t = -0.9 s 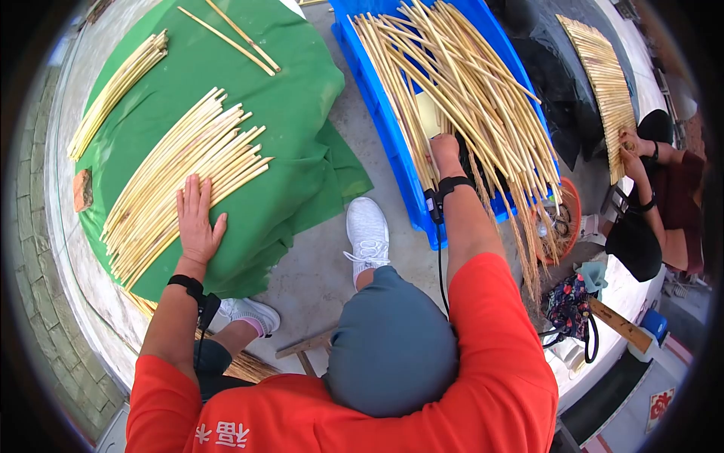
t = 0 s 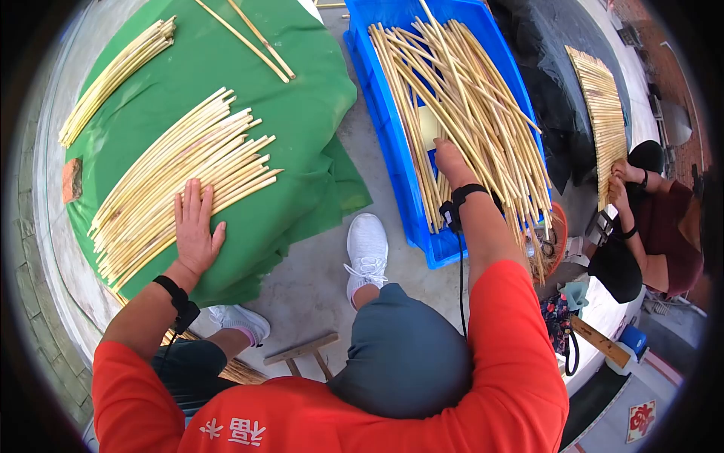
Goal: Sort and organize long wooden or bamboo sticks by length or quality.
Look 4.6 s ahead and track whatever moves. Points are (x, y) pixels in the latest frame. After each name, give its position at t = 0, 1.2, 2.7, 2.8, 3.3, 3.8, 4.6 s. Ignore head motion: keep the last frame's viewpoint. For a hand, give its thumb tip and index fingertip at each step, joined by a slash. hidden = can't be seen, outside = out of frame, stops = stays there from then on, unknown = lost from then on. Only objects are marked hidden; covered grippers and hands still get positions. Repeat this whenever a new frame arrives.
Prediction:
sheet of blue-bordered sticker labels with yellow backing: (431, 127) (458, 111) (353, 221) (354, 220) (350, 207) (352, 198) (356, 203)
left hand: (219, 220)/(207, 182) (220, 219)/(208, 182) (332, 217)/(342, 207) (334, 217)/(344, 206) (331, 202)/(338, 189) (334, 207)/(339, 192) (326, 203)/(336, 192)
right hand: (436, 146)/(435, 141) (466, 126)/(462, 123) (386, 186)/(374, 178) (389, 181)/(376, 176) (376, 199)/(365, 187) (378, 204)/(367, 185) (386, 202)/(372, 181)

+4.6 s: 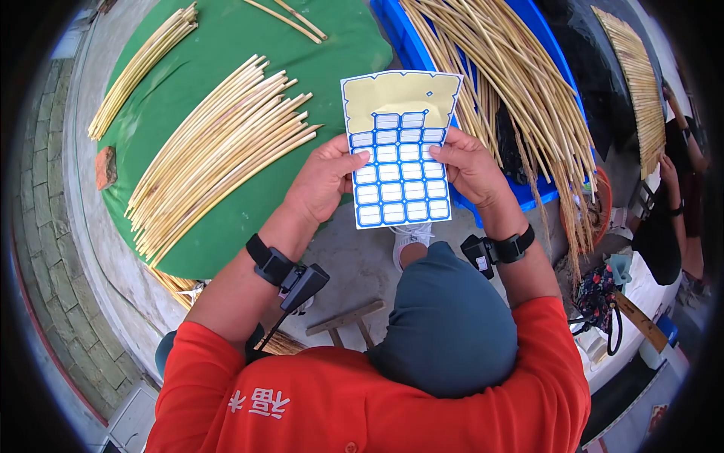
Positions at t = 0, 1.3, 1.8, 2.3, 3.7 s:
sheet of blue-bordered sticker labels with yellow backing: (399, 151) (409, 126) (408, 136) (410, 145) (409, 153)
left hand: (369, 151)/(378, 140) (386, 148)/(375, 111) (387, 151)/(389, 132) (388, 148)/(392, 132) (383, 147)/(389, 137)
right hand: (430, 147)/(415, 128) (435, 147)/(415, 149) (437, 145)/(436, 132) (438, 144)/(438, 127) (435, 160)/(416, 142)

